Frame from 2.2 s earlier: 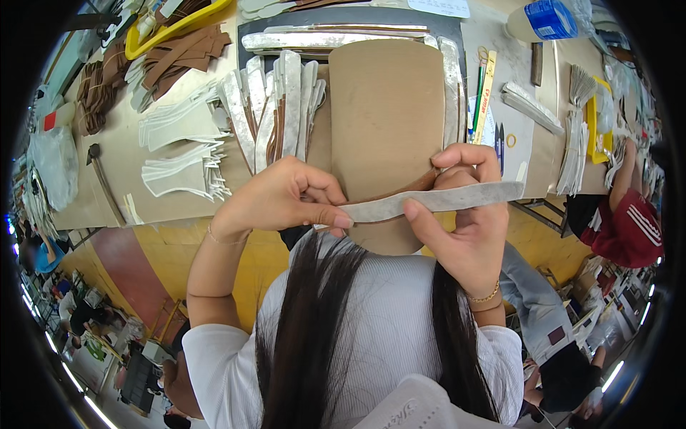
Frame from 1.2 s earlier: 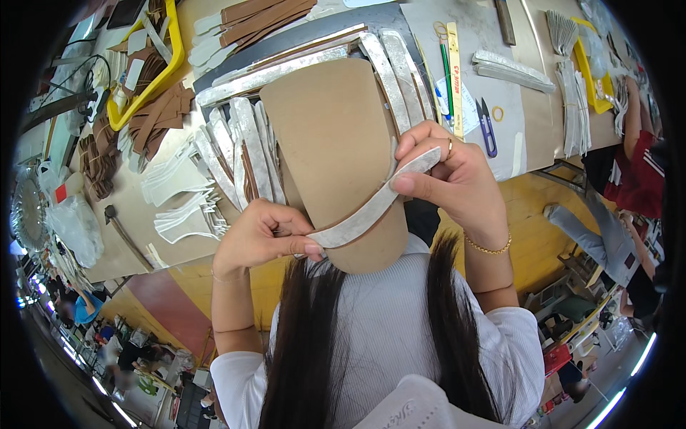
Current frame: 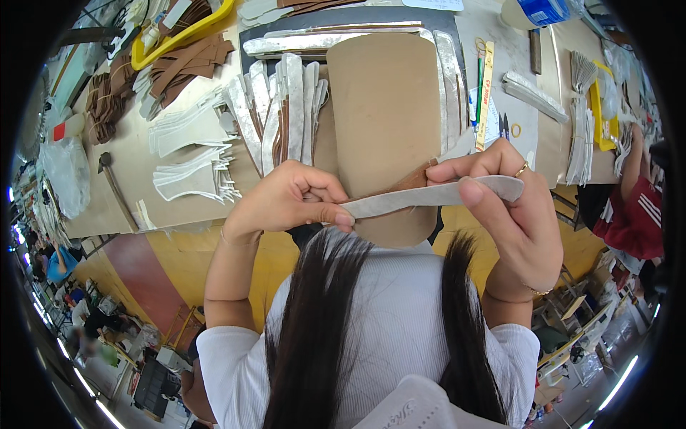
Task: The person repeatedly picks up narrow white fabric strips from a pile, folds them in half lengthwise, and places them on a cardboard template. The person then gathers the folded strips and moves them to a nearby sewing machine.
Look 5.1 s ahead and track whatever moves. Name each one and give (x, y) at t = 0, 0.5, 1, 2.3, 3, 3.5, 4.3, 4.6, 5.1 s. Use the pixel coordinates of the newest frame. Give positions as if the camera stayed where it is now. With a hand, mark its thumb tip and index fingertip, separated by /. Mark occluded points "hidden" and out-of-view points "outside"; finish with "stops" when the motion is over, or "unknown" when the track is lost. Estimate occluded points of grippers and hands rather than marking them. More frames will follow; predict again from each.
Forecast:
white strip with brown backing: (413, 197) (402, 197) (403, 194) (395, 192) (390, 192) (384, 193) (392, 196) (392, 187) (390, 174)
left hand: (348, 221)/(346, 214) (337, 224)/(333, 217) (347, 217)/(343, 213) (330, 219)/(328, 214) (331, 219)/(329, 213) (332, 218)/(327, 216) (339, 222)/(334, 218) (335, 220)/(334, 215) (327, 209)/(324, 206)
right hand: (465, 178)/(469, 198) (462, 168)/(469, 179) (460, 165)/(470, 169) (434, 167)/(440, 159) (423, 163)/(437, 152) (472, 135)/(500, 84) (400, 181)/(433, 85) (422, 127)/(434, 69) (442, 178)/(440, 148)

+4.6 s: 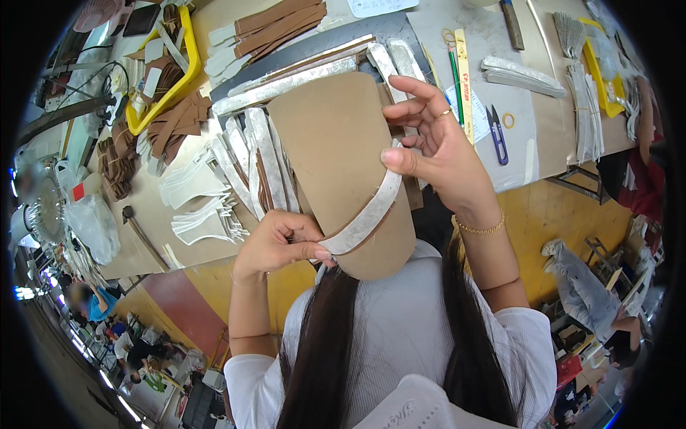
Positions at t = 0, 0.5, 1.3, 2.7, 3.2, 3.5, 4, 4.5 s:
white strip with brown backing: (368, 219) (366, 206) (482, 165) hidden hidden hidden hidden hidden
white strip with brown backing: hidden hidden hidden (282, 177) (310, 204) (311, 211) (323, 199) (326, 206)
left hand: (324, 254)/(324, 248) (319, 243)/(317, 239) (234, 202)/(241, 200) (276, 188)/(274, 166) (300, 211)/(299, 184) (315, 217)/(317, 197) (319, 218)/(322, 196) (322, 223)/(326, 207)
right hand: (381, 157)/(393, 84) (409, 207)/(405, 175) (488, 133)/(485, 119) (360, 120)/(355, 93) (321, 162)/(317, 145) (330, 127)/(331, 134) (402, 113)/(347, 114) (369, 139)/(342, 110)

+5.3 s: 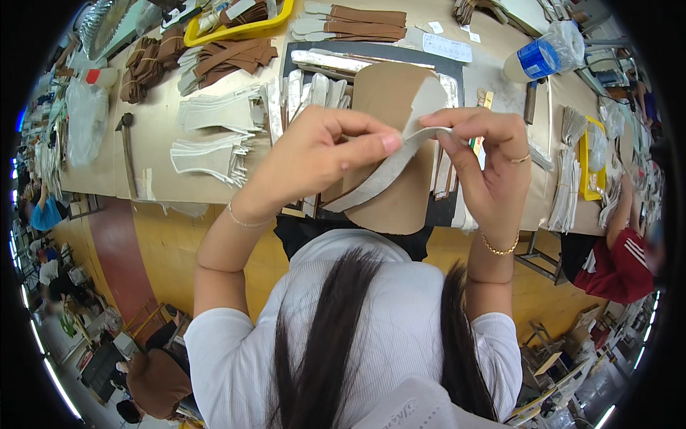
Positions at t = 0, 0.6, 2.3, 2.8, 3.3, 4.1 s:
white strip with brown backing: (386, 174) (393, 159) (412, 215) (389, 203) (389, 205) (393, 200)
left hand: (395, 144)/(391, 147) (409, 132)/(406, 144) (379, 234)/(380, 214) (365, 218)/(357, 209) (364, 220)/(354, 211) (361, 217)/(350, 211)
right hand: (432, 144)/(449, 123) (458, 109)/(460, 89) (437, 228)/(452, 204) (422, 201)/(431, 193) (420, 199)/(432, 196) (380, 202)/(438, 123)

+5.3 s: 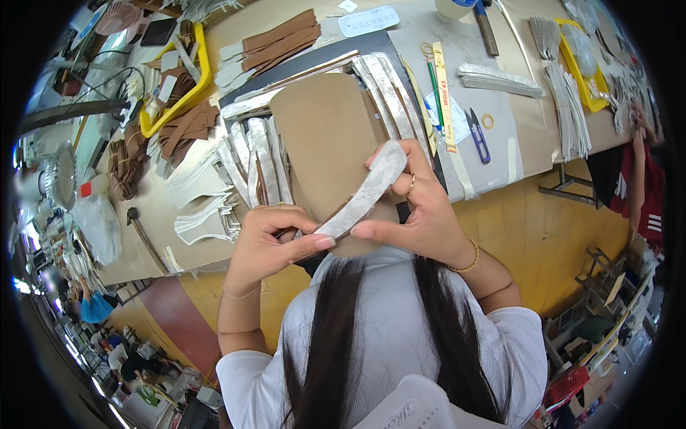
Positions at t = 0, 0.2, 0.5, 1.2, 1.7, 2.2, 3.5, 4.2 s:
white strip with brown backing: (352, 212) (361, 209) (479, 190) hidden hidden hidden hidden hidden
white strip with brown backing: hidden hidden hidden hidden hidden hidden (270, 168) (327, 198)
left hand: (328, 244)/(319, 237) (336, 246)/(328, 235) (294, 211)/(292, 201) (276, 163)/(257, 158) (261, 164)/(255, 154) (272, 193)/(265, 163) (270, 165)/(263, 159) (321, 206)/(322, 195)
right hand: (358, 236)/(365, 199) (361, 227)/(364, 197) (485, 168)/(471, 150) (407, 86)/(419, 72) (392, 100)/(400, 90) (298, 205)/(299, 176) (391, 95)/(393, 84) (357, 184)/(339, 132)

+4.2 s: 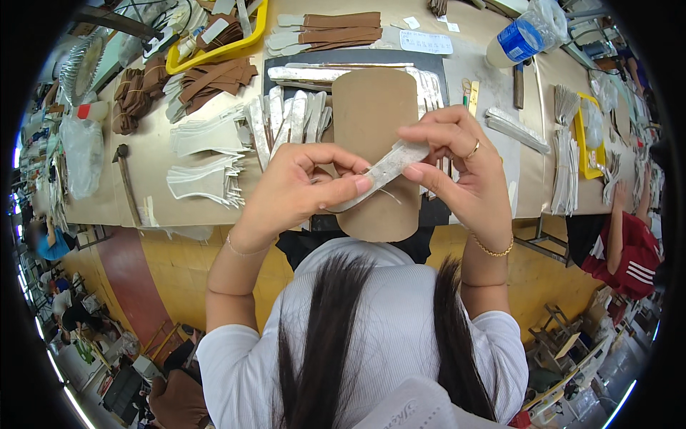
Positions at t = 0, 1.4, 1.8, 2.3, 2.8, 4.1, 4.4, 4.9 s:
white strip with brown backing: (373, 179) (369, 188) (379, 188) (363, 220) (368, 204) (386, 206) (384, 203) (381, 203)
left hand: (363, 185)/(363, 177) (370, 190)/(365, 187) (381, 192)/(370, 193) (354, 233)/(343, 224) (362, 218)/(355, 212) (361, 225)/(350, 220) stops
right hand: (406, 174)/(408, 123) (414, 197)/(419, 181) (411, 218)/(412, 203) (413, 249)/(430, 235) (406, 237)/(414, 188) (410, 206)/(419, 201) (411, 195)/(420, 189) (411, 193)/(419, 184)

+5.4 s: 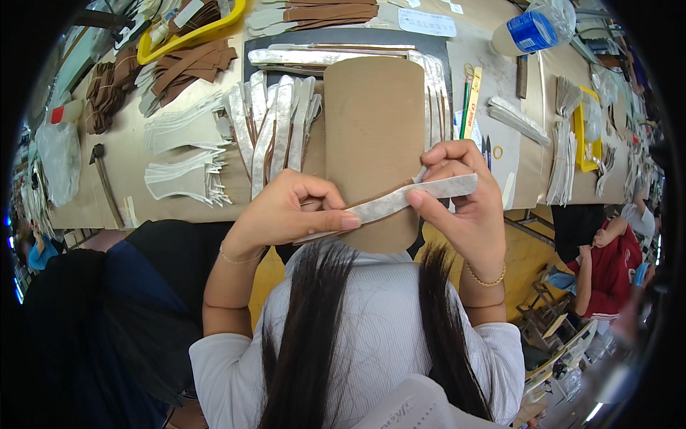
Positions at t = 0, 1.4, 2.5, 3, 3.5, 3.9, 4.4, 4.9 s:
white strip with brown backing: (381, 207) (375, 210) (374, 211) (366, 195) (378, 198) (544, 240) (428, 125) (441, 128)
white strip with brown backing: hidden hidden hidden hidden hidden hidden (276, 145) (336, 156)
left hand: (354, 222)/(343, 224) (346, 222)/(334, 224) (340, 227)/(329, 227) (339, 220)/(326, 219) (342, 225)/(333, 217) (271, 149)/(261, 146) (284, 139)/(270, 131) (323, 173)/(318, 155)
right hand: (412, 197)/(428, 194) (421, 182)/(427, 134) (399, 187)/(425, 95) (454, 125)/(429, 101) (411, 194)/(415, 154) (565, 202)/(557, 179) (430, 83)/(438, 62) (450, 114)/(449, 90)

